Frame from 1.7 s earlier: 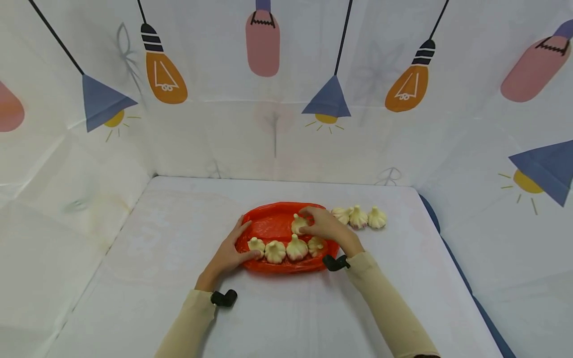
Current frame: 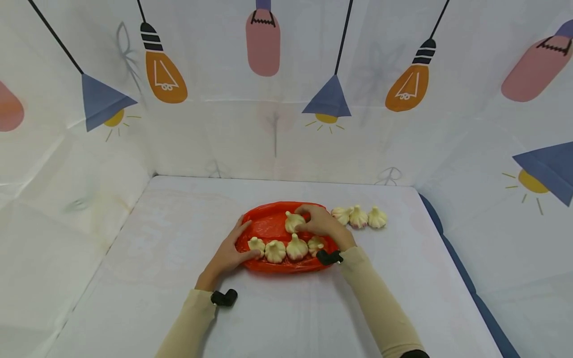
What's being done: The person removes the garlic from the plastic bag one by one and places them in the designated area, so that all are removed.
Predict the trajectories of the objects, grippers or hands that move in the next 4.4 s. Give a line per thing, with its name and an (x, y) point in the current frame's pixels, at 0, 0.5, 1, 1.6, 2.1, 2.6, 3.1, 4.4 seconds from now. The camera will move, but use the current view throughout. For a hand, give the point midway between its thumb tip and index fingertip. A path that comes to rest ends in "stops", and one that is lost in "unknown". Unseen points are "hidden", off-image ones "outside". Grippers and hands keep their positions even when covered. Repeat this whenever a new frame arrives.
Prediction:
white garlic bulb: (295, 223) (295, 218) (311, 206) (332, 201) (356, 203) (381, 208) (397, 214) (398, 218)
right hand: (294, 224) (297, 219) (314, 208) (337, 202) (362, 204) (391, 209) (407, 215) (408, 220)

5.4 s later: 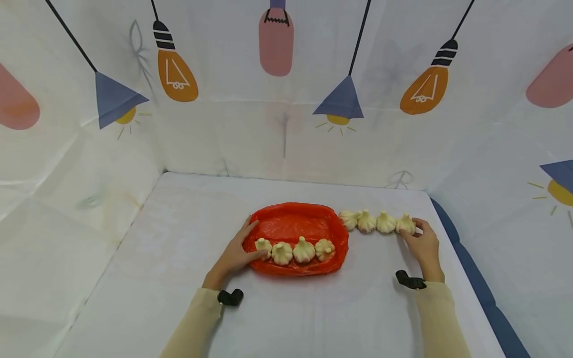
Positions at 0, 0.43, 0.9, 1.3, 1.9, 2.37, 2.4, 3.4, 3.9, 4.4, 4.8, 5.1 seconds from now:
right hand: (413, 226) (419, 223) (416, 219) (394, 215) (351, 212) (316, 213) (314, 214) (268, 235) (262, 245) (261, 250) stops

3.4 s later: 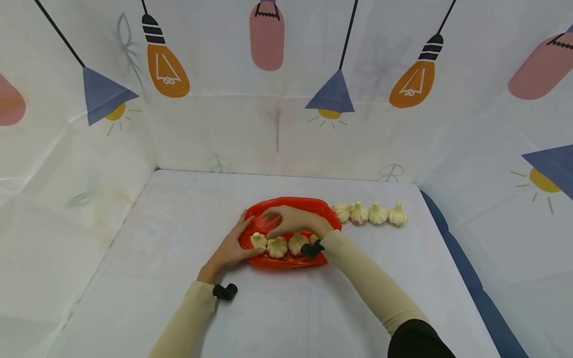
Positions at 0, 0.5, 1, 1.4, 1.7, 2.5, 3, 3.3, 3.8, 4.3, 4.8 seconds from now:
white garlic bulb: (259, 242) (259, 242) (258, 241) (258, 241) (259, 242) (258, 241) (259, 239) (259, 237) (267, 222) (287, 205) (301, 202)
right hand: (263, 230) (257, 239) (256, 244) (256, 245) (256, 246) (257, 244) (258, 243) (259, 239) (269, 225) (290, 205) (306, 203)

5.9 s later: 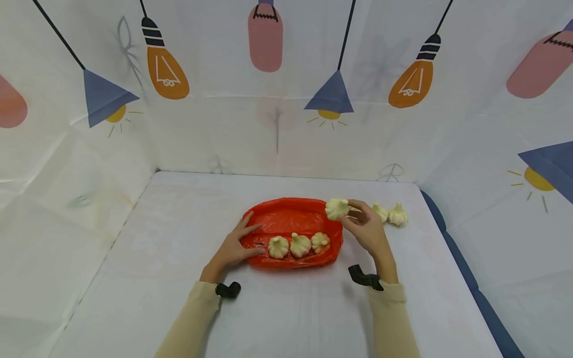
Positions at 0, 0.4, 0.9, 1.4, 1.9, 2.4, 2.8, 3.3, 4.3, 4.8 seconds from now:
white garlic bulb: (337, 209) (346, 211) (354, 216) (354, 224) (354, 227) (346, 232) stops
right hand: (344, 213) (353, 215) (362, 222) (361, 228) (360, 232) (354, 235) (349, 234) (350, 232) (340, 206) (305, 208)

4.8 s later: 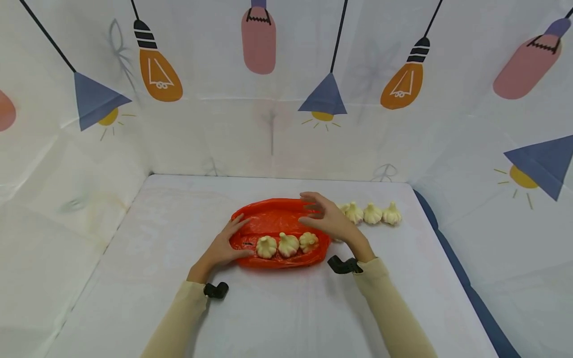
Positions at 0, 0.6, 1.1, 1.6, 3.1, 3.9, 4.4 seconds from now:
white garlic bulb: (266, 247) (266, 247) (266, 247) (263, 245) (263, 234) (271, 222) (284, 214)
right hand: (300, 209) (272, 225) (262, 236) (262, 243) (263, 237) (275, 224) (291, 216)

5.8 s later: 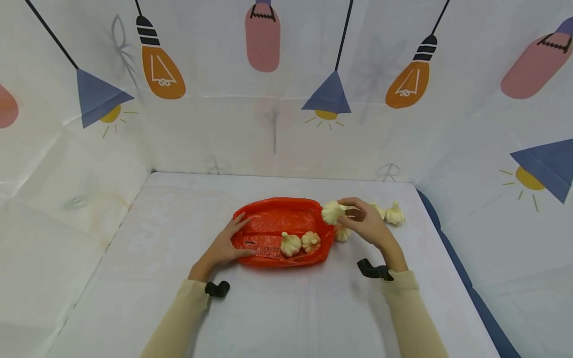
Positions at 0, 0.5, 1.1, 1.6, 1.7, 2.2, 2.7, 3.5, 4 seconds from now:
white garlic bulb: (333, 213) (350, 218) (363, 222) (362, 231) stops
right hand: (340, 213) (357, 220) (371, 224) (371, 231) stops

